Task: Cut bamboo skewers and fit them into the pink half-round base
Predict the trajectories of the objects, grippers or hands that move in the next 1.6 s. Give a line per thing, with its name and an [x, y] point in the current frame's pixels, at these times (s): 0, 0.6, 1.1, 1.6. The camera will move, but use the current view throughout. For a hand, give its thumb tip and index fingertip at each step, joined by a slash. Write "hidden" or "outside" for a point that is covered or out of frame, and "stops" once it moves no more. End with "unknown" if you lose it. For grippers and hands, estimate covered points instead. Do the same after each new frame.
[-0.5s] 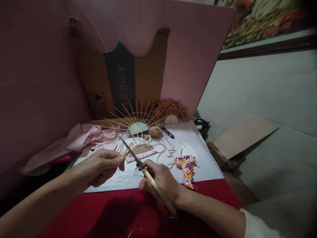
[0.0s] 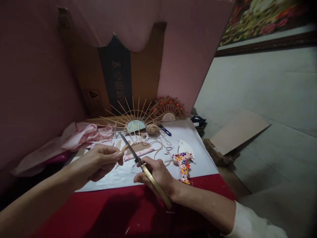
gold-handled scissors: [144, 168] [138, 174] [141, 174] [145, 169]
bundle of bamboo skewers: [125, 149] [115, 156] [114, 167] [97, 136]
left hand: [124, 152]/[120, 165] [115, 157]/[111, 171] [120, 168]/[113, 180] [104, 137]/[106, 141]
right hand: [131, 181]/[137, 171] [122, 188]/[132, 177] [128, 178]/[137, 179] [142, 184]/[147, 167]

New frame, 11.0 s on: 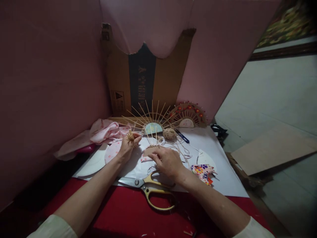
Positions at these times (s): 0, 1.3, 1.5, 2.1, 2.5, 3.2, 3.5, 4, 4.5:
bundle of bamboo skewers: [131, 138] [133, 135] [134, 135] [133, 136] [133, 134] [163, 146] [173, 147] [180, 143] [178, 145]
right hand: [151, 154]/[150, 157] [150, 156]/[150, 158] [149, 157]/[150, 159] [148, 157]/[151, 162] [152, 152]/[149, 155] [164, 135]/[161, 149] [177, 124]/[176, 133] [183, 125]/[182, 132] [181, 127]/[180, 134]

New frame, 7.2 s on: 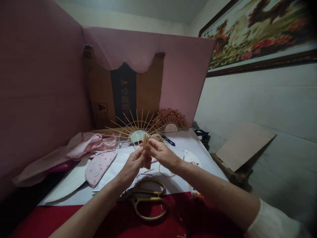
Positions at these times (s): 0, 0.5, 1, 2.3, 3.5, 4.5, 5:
bundle of bamboo skewers: [145, 145] [133, 143] [120, 149] [127, 145] [116, 140] [119, 147] [123, 159]
right hand: [144, 145]/[138, 147] [131, 129]/[130, 136] [111, 149]/[113, 155] [123, 149]/[127, 159] [142, 136]/[130, 147] [141, 210]/[138, 209] [142, 210]/[143, 211]

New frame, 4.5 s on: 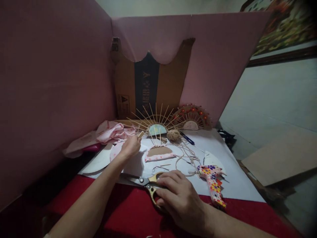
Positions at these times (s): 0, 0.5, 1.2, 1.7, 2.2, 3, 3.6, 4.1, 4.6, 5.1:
bundle of bamboo skewers: [139, 138] [142, 148] [140, 151] [142, 149] [142, 148] [139, 151] stops
left hand: [143, 139]/[139, 141] [141, 154]/[143, 151] [138, 143]/[137, 145] [142, 150]/[139, 151] [141, 149]/[139, 149] [136, 143]/[137, 145] [138, 140]/[138, 144] [136, 139]/[137, 141] [134, 136]/[134, 140] [134, 134]/[135, 139]
right hand: [158, 199]/[155, 198] [159, 199]/[159, 200] [164, 197]/[164, 193] [165, 197]/[164, 193] [165, 195]/[164, 193] [166, 193]/[164, 192] [164, 195]/[164, 191] [159, 193]/[162, 191] [164, 187]/[163, 190] [165, 196]/[167, 194]

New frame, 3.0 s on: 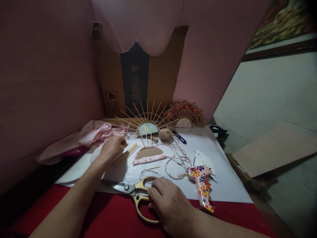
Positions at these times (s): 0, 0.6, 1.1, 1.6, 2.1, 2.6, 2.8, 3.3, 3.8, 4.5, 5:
left hand: [123, 145]/[125, 147] [125, 142]/[126, 146] [124, 141]/[124, 142] [121, 137]/[121, 142] [121, 136]/[121, 141] [127, 134]/[130, 135] [133, 137]/[136, 138] [130, 137]/[133, 136] [130, 137]/[131, 138] [134, 139]/[133, 143] [132, 138]/[130, 146]
right hand: [152, 202]/[151, 200] [150, 204]/[151, 199] [146, 200]/[149, 198] [150, 194]/[150, 197] [151, 206]/[153, 203] [148, 198]/[149, 202] stops

